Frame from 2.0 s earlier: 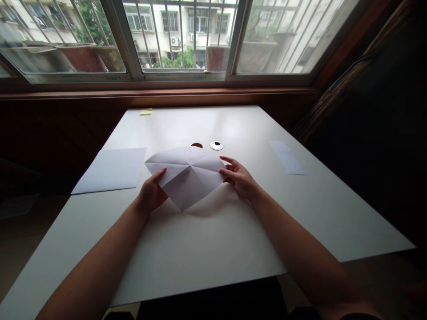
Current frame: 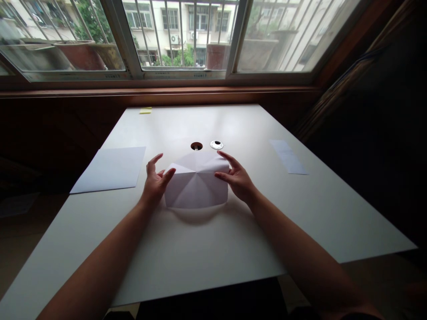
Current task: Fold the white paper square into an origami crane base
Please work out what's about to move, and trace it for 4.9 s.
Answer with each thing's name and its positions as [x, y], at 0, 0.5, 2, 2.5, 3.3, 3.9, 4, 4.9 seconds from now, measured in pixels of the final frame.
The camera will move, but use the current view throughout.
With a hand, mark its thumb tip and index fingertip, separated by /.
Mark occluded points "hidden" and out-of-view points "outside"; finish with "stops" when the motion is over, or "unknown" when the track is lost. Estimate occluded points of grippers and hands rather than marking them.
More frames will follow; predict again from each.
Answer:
creased white paper square: [196, 180] [194, 182] [192, 183] [192, 184] [191, 184] [192, 182] [192, 182] [195, 189]
left hand: [174, 171]/[165, 156] [181, 175]/[180, 169] [187, 181]/[188, 173] [184, 180]/[186, 175] [183, 177]/[185, 174] [189, 186]/[194, 181] [190, 186]/[193, 181] [193, 189]/[195, 181]
right hand: [217, 174]/[219, 152] [208, 189]/[207, 163] [202, 191]/[196, 169] [201, 189]/[195, 172] [201, 197]/[197, 173] [200, 193]/[202, 180] [201, 193]/[203, 180] [206, 191]/[204, 188]

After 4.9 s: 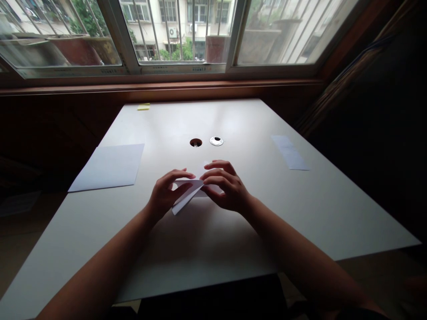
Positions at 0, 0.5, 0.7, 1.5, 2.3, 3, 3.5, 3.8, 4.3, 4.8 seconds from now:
creased white paper square: [193, 187] [193, 171] [195, 169] [192, 171] [205, 175] [206, 201] [197, 180] [188, 169] [195, 171] [196, 177]
left hand: [191, 186]/[193, 179] [193, 198]/[187, 179] [192, 191]/[193, 176] [187, 185]/[190, 180] [164, 173]/[169, 162] [188, 185]/[192, 179] [176, 171]/[177, 165] [169, 167]/[167, 162] [181, 179]/[178, 174] [182, 183]/[176, 181]
right hand: [205, 189]/[202, 186] [208, 187]/[201, 187] [208, 185]/[200, 186] [205, 183]/[201, 182] [226, 162]/[227, 165] [211, 181]/[213, 181] [215, 167]/[208, 163] [206, 180]/[205, 161] [206, 182]/[203, 169] [208, 180]/[211, 168]

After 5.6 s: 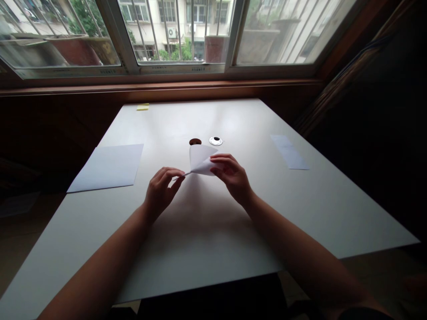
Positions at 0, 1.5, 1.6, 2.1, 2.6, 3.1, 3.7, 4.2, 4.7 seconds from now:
creased white paper square: [202, 162] [194, 167] [194, 166] [197, 168] [198, 167] [198, 169] [196, 177] [199, 176] [193, 177]
left hand: [183, 181]/[183, 176] [182, 181]/[185, 175] [182, 181]/[185, 175] [185, 186]/[190, 179] [184, 185]/[189, 179] [184, 185]/[187, 181] [179, 174]/[176, 174] [182, 175]/[183, 173] [177, 172]/[178, 173]
right hand: [214, 170]/[212, 163] [203, 184]/[197, 173] [204, 184]/[198, 174] [204, 186]/[193, 181] [204, 189]/[195, 184] [207, 182]/[203, 179] [208, 175]/[208, 166] [209, 174]/[210, 156] [205, 179]/[204, 161]

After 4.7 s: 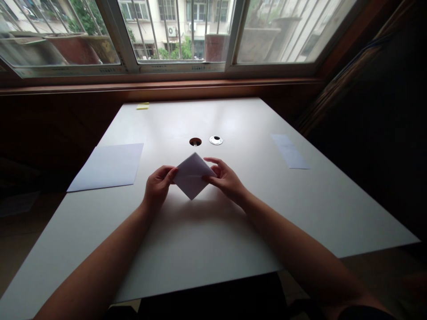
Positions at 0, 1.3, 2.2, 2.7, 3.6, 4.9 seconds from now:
creased white paper square: [193, 176] [192, 187] [198, 195] [202, 184] [204, 191] [197, 164]
left hand: [177, 171]/[178, 173] [184, 176]/[185, 177] [190, 181]/[191, 178] [192, 185]/[191, 168] [187, 179]/[192, 173] [189, 180]/[191, 175]
right hand: [206, 178]/[204, 160] [205, 179]/[204, 176] [204, 177]/[205, 180] [212, 167]/[213, 173] [209, 171]/[211, 175] [208, 170]/[213, 175]

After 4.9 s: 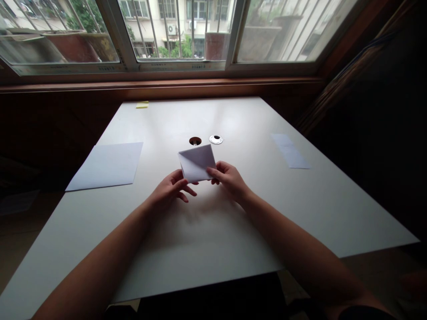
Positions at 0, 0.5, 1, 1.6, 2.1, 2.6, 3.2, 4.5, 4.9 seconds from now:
creased white paper square: [197, 164] [197, 165] [195, 171] [199, 177] [199, 175] [197, 180] [191, 175] [196, 166] [197, 169]
left hand: [188, 180]/[191, 174] [186, 174]/[187, 179] [186, 176]/[183, 180] [190, 186]/[188, 164] [186, 180]/[185, 165] [186, 183]/[193, 180] [181, 178]/[187, 181] [181, 173]/[177, 176] [182, 174]/[177, 179]
right hand: [209, 170]/[213, 175] [201, 181]/[199, 182] [205, 175]/[206, 164] [209, 173]/[209, 155] [210, 172]/[211, 155] [208, 177]/[209, 178] [216, 166]/[211, 158] [204, 176]/[211, 156] [207, 173]/[210, 158]

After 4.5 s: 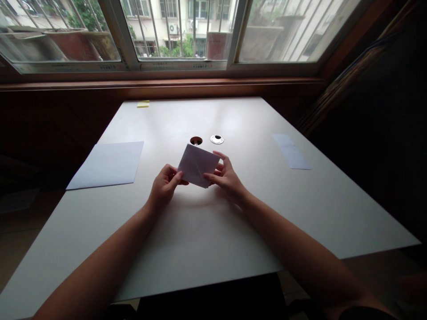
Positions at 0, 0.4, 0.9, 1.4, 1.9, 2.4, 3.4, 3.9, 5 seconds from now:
creased white paper square: [198, 166] [199, 169] [200, 174] [198, 185] [199, 187] [203, 175] [199, 195] stops
left hand: [183, 173]/[179, 176] [184, 174]/[178, 178] [185, 176]/[178, 173] [192, 180]/[194, 178] [188, 177]/[193, 178] [190, 178]/[191, 175] [188, 177]/[188, 174] [194, 186]/[192, 177] [189, 175]/[191, 175]
right hand: [206, 175]/[213, 156] [209, 173]/[212, 158] [210, 171]/[214, 172] [202, 182]/[203, 171] [208, 172]/[209, 179] [215, 164]/[215, 173] [200, 186]/[200, 178] [203, 183]/[203, 177] [205, 183]/[199, 175]

